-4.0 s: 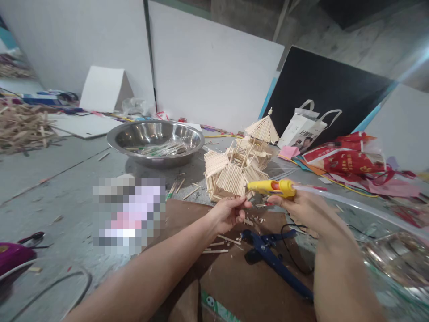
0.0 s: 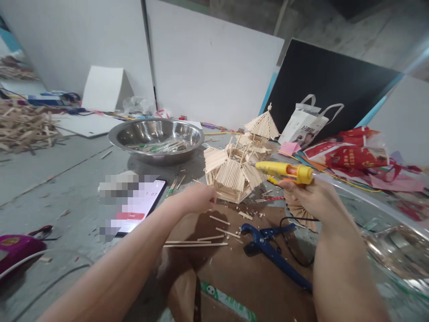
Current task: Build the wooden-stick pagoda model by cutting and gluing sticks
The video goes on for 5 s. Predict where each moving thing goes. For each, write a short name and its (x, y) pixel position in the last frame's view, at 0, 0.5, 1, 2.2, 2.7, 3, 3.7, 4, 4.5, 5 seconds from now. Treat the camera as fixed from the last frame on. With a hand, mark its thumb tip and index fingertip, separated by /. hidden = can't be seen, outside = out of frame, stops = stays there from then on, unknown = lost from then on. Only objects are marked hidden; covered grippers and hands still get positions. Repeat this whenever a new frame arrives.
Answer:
yellow hot glue gun: (290, 172) hidden hidden (250, 165) (264, 170) (263, 170) (261, 171) (261, 171) (255, 173) (247, 165)
short wooden stick: (191, 188) (191, 188) (191, 188) (192, 185) (201, 181) (205, 175) (211, 176) (214, 172) stops
left hand: (210, 205)/(212, 210) (192, 186)/(193, 188) (188, 181)/(192, 181) (191, 185)/(192, 184) (204, 185)/(202, 185) (207, 177)/(204, 177) (209, 181)/(206, 185) (212, 179)/(210, 187) stops

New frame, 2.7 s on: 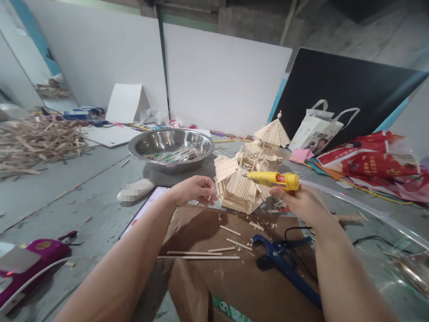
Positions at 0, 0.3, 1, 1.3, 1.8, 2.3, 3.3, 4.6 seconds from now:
yellow hot glue gun: (278, 180) (278, 180) (275, 181) (275, 181) (269, 182) (259, 174) (258, 174) (255, 181)
short wooden stick: (214, 191) (219, 185) (224, 185) (226, 182) (230, 181) (227, 182) stops
left hand: (217, 193)/(215, 193) (220, 185)/(217, 185) (221, 190)/(218, 193) (224, 188)/(222, 196) (228, 186)/(226, 195) (226, 188)/(223, 196) stops
right hand: (272, 189)/(272, 193) (270, 189)/(270, 188) (270, 189)/(271, 189) (269, 187)/(271, 186) (262, 190)/(264, 187) (254, 180)/(255, 183) (252, 180)/(253, 179) (249, 188)/(251, 188)

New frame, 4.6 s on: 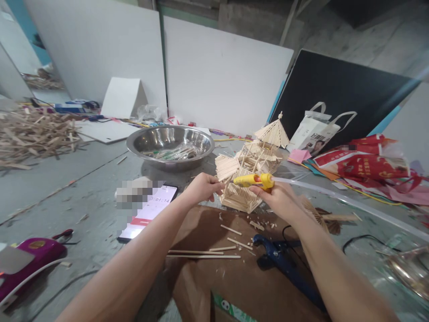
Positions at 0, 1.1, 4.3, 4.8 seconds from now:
yellow hot glue gun: (257, 181) (263, 176) (341, 185) (372, 178)
short wooden stick: (231, 230) (231, 230) (231, 230) (236, 222)
left hand: (225, 186)/(222, 194) (228, 186)/(226, 194) (227, 228)/(228, 230) (228, 228)/(226, 229)
right hand: (252, 188)/(252, 188) (258, 183)/(258, 185) (310, 189)/(312, 195) (331, 178)/(326, 180)

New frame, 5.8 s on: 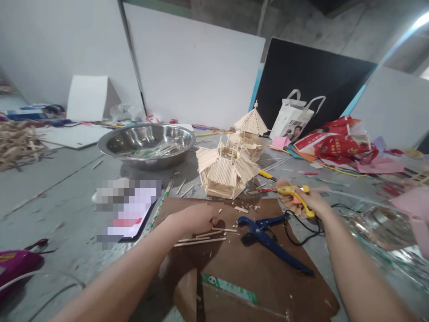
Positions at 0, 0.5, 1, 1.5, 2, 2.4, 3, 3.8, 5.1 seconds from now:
long wooden stick: (192, 240) (192, 240) (192, 240) (192, 240) (192, 240) (192, 240) (197, 239) (196, 210) (189, 207)
short wooden stick: (219, 213) (205, 213) stops
short wooden stick: (187, 191) (187, 191) (188, 189) (194, 180) (206, 176) hidden hidden hidden hidden
left hand: (210, 224)/(213, 228) (177, 191)/(177, 193) (183, 195)/(187, 191) (199, 190)/(197, 194) (207, 183)/(203, 193) (194, 206)/(195, 210) (196, 244)/(197, 240) (196, 214)/(197, 220) (204, 187)/(208, 180)
right hand: (294, 188)/(297, 200) (302, 187)/(307, 198) (284, 182)/(287, 191) (243, 194)/(248, 202) (249, 191)/(252, 199) (232, 217)/(233, 220) (223, 242)/(223, 241) (222, 221)/(222, 220) (217, 225)/(219, 228)

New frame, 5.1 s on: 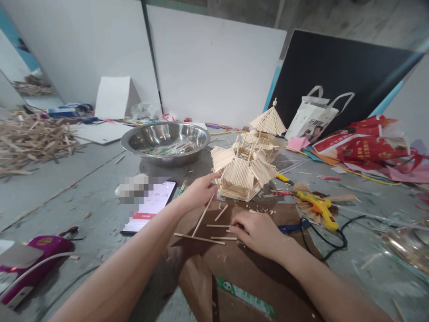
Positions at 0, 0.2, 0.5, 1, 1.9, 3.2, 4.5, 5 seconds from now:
blue cutting pliers: (287, 231) (287, 231) (287, 231) (287, 231) (287, 231) (292, 208) (272, 226) (272, 225)
long wooden stick: (207, 207) (208, 206) (208, 207) (209, 208) (208, 207) (223, 208) (251, 225) (251, 224)
left hand: (219, 187)/(223, 179) (221, 184)/(224, 182) (224, 182)/(224, 187) (224, 182)/(226, 182) (223, 180)/(222, 187) (245, 195)/(242, 204) (263, 224)/(256, 239) (263, 224)/(257, 239)
right hand: (233, 227)/(234, 229) (233, 226)/(234, 228) (233, 226)/(235, 227) (236, 225)/(236, 226) (277, 191)/(276, 193) (290, 219)/(284, 196) (273, 236)/(266, 221) (273, 236)/(267, 220)

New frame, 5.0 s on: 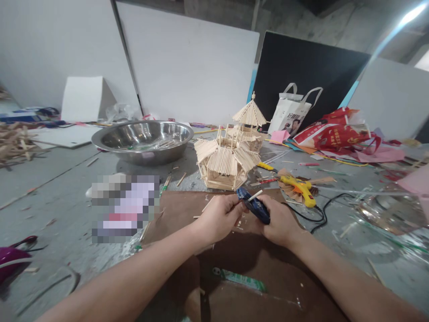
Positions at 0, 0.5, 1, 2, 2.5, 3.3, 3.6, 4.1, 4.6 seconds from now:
blue cutting pliers: (256, 207) (256, 203) (257, 206) (255, 204) (257, 210) (254, 208) (255, 204) (249, 212) (249, 212)
long wooden stick: (235, 207) (232, 204) (235, 209) (232, 204) (233, 216) (229, 215) (217, 204) (217, 212) (218, 215)
left hand: (246, 205)/(241, 220) (244, 203)/(243, 210) (249, 206)/(251, 214) (245, 203)/(246, 209) (249, 208)/(246, 219) (246, 208)/(241, 222) (235, 195)/(232, 208) (241, 211)/(234, 216) (242, 214)/(233, 218)
right hand: (259, 219)/(252, 205) (259, 216)/(255, 208) (258, 218)/(252, 203) (257, 217)/(254, 204) (257, 221)/(253, 210) (256, 223)/(246, 197) (255, 216)/(251, 192) (252, 212)/(246, 206) (249, 213)/(252, 219)

